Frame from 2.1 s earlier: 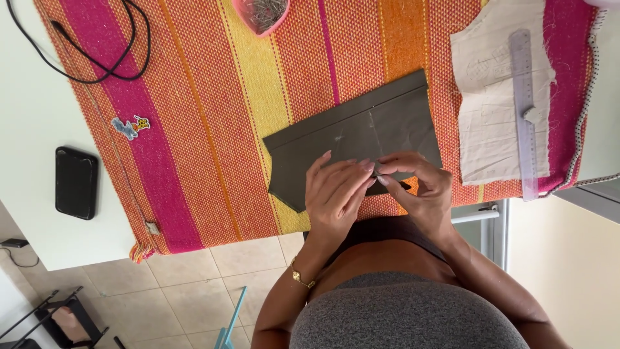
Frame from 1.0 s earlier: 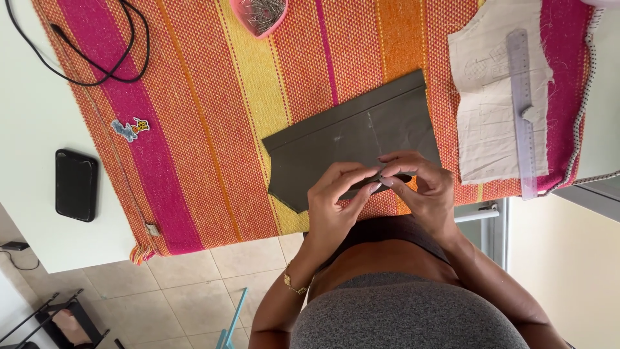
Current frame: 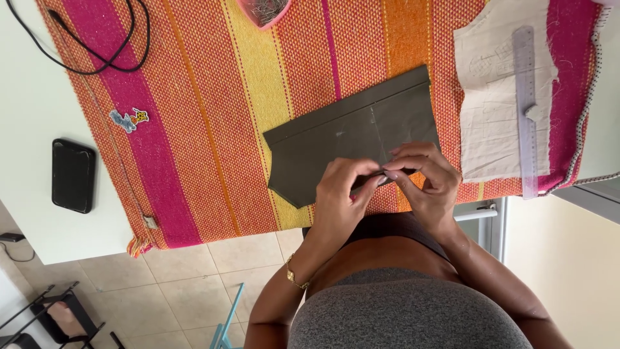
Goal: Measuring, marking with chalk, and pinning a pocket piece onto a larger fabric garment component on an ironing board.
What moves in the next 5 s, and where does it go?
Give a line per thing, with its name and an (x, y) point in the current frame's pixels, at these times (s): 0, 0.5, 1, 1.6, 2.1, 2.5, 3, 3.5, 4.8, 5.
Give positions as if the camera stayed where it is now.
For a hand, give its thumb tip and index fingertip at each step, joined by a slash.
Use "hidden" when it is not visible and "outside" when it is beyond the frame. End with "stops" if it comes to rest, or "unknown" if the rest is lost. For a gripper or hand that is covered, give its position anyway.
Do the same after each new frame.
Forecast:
small olive fabric pocket piece: (378, 178) (377, 179) (362, 156) (358, 150) stops
left hand: (382, 177)/(378, 167) (376, 176)/(376, 168) (346, 145)/(345, 148) (334, 137)/(325, 140) (385, 168)/(378, 135) (385, 168)/(377, 134) (377, 164)/(368, 137) (379, 165)/(373, 138) (377, 164)/(379, 135) (377, 163)/(379, 135)
right hand: (387, 169)/(387, 166) (394, 165)/(395, 155) (375, 136)/(378, 130) (373, 125)/(379, 123) (378, 124)/(381, 121) (385, 131)/(385, 123) (380, 147)/(384, 133) (378, 132)/(383, 122) (388, 124)/(382, 118) (384, 125)/(381, 119)

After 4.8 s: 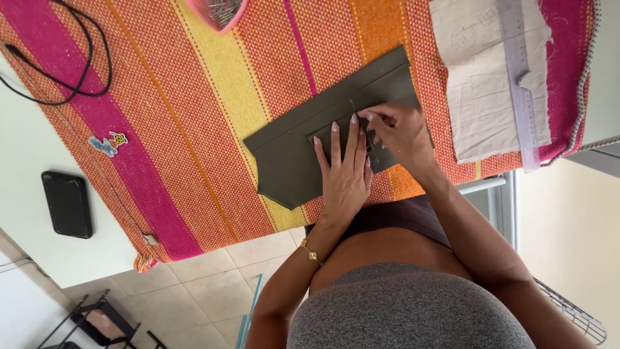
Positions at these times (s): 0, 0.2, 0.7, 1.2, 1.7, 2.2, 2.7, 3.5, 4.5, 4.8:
pink heart-shaped pin dish: (217, 11) (217, 11) (217, 11) (217, 11) (217, 11) (217, 11) (217, 11) (217, 11) (248, 41) (248, 36)
left hand: (364, 158)/(362, 128) (364, 157)/(363, 128) (367, 156)/(364, 127) (368, 157)/(364, 128) (319, 142)/(313, 131) (316, 138)/(306, 133) (347, 148)/(341, 122) (352, 150)/(362, 130) stops
right hand: (370, 115)/(364, 110) (367, 116)/(363, 111) (369, 120)/(372, 110) (361, 123)/(363, 113) (365, 122)/(356, 117) (361, 125)/(356, 117) (373, 114)/(371, 106) (236, 42)/outside (262, 45)/(251, 35) (262, 34)/(258, 30)

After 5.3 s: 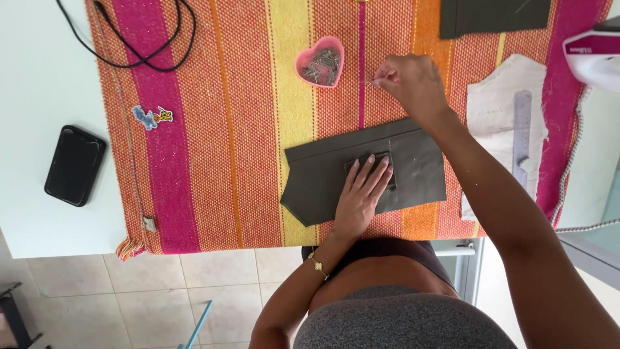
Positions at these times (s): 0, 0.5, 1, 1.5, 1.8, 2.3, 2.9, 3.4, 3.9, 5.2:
large olive fabric garment panel: (363, 172) (363, 172) (363, 172) (363, 172) (363, 172) (375, 164) (383, 164) (383, 164) (383, 164) (372, 173)
metal sewing pin: hidden hidden (393, 156) (387, 161) (388, 160) (387, 159) (389, 160) (386, 162) (392, 161) (379, 166)
left hand: (375, 186)/(392, 168) (375, 184)/(393, 168) (380, 181)/(390, 170) (381, 180)/(388, 178) (386, 151)/(384, 128) (389, 152)/(369, 138) (381, 158)/(385, 158) (379, 156)/(383, 153) (391, 153)/(389, 138) (380, 163)/(371, 153)
right hand: (372, 85)/(377, 79) (395, 88)/(402, 85) (400, 164)/(399, 167) (389, 166)/(391, 170) (385, 168)/(388, 171) (384, 168)/(386, 170) (393, 166)/(391, 169) (388, 168)/(389, 171) (394, 168)/(391, 173) (381, 170)/(382, 169)

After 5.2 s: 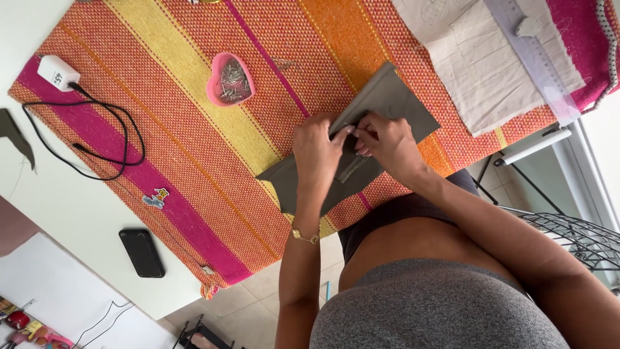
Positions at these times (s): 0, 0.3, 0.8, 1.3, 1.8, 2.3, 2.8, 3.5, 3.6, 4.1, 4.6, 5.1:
small olive fabric pocket piece: (346, 158) (346, 160) (346, 158) (349, 160) (350, 160) (350, 161) (345, 155) (332, 155) (334, 156) stops
large olive fabric garment panel: (349, 143) (348, 143) (350, 141) (353, 143) (354, 142) (353, 143) (347, 137) (336, 142) stops
left hand: (349, 131)/(336, 125) (352, 125)/(339, 117) (347, 126)/(335, 110) (348, 136)/(336, 119) (347, 135)/(337, 118) (349, 133)/(342, 113) (334, 115)/(324, 99) (354, 166)/(349, 140) (353, 167)/(348, 140) (358, 164)/(352, 139) (313, 172)/(302, 161) (320, 154)/(313, 154)
right hand: (356, 136)/(358, 133) (355, 139)/(356, 136) (360, 135)/(359, 137) (356, 139)/(361, 139) (355, 140)/(362, 139) (357, 140)/(366, 132) (356, 138)/(356, 128) (359, 130)/(350, 119) (343, 95)/(341, 93) (305, 71)/(304, 68) (319, 55)/(312, 50) (335, 147)/(331, 145)

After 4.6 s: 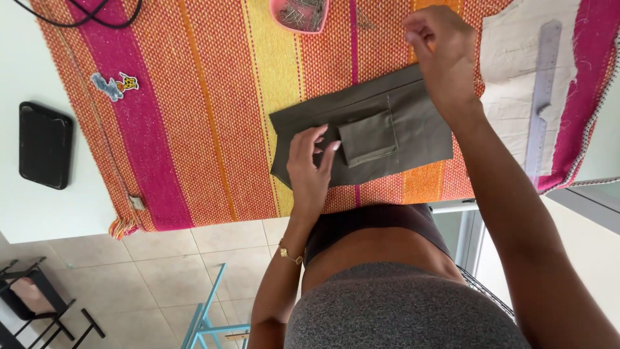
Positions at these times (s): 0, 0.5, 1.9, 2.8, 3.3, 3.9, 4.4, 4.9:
large olive fabric garment panel: (361, 128) (361, 128) (370, 126) (379, 126) stops
metal sewing pin: hidden (369, 124) hidden (345, 137) (338, 136) (338, 140) hidden hidden
left hand: (335, 143)/(326, 128) (344, 130)/(337, 126) (332, 135)/(317, 122) (332, 129)/(314, 117) (337, 133)/(324, 120) (339, 142)/(330, 132) (334, 130)/(320, 121) (341, 138)/(329, 128)
right hand: (403, 33)/(406, 24) (373, 128)/(371, 125) (349, 146)/(351, 148) (347, 144)/(352, 134) (340, 144)/(353, 131) (340, 144)/(352, 139) (341, 144)/(344, 141) (341, 144)/(347, 143)

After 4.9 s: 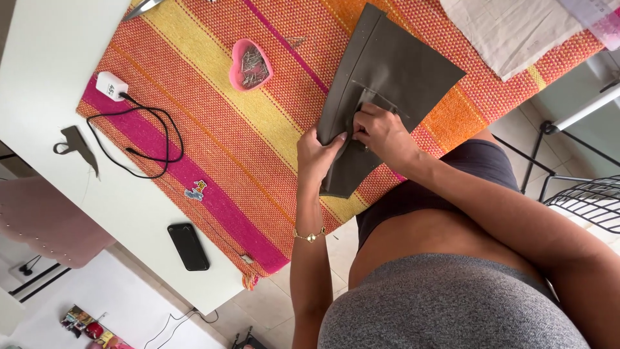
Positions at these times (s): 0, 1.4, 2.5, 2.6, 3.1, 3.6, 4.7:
small olive fabric pocket piece: (366, 114) (345, 119) (345, 119) (345, 119) (345, 119) (355, 119) (358, 121)
large olive fabric garment panel: (378, 101) (354, 113) (354, 113) (354, 113) (360, 111) (370, 109) (374, 106)
left hand: (346, 133)/(334, 131) (366, 142)/(351, 117) (401, 121)/(367, 92) (402, 122)/(367, 90) (311, 109)/(309, 99) (346, 99)/(315, 105) (349, 111)/(314, 107)
right hand: (355, 136)/(359, 132) (363, 125)/(344, 104) (318, 35)/(320, 31) (331, 24)/(313, 5) (363, 7)/(367, 11) (361, 120)/(362, 116) (364, 123)/(364, 116)

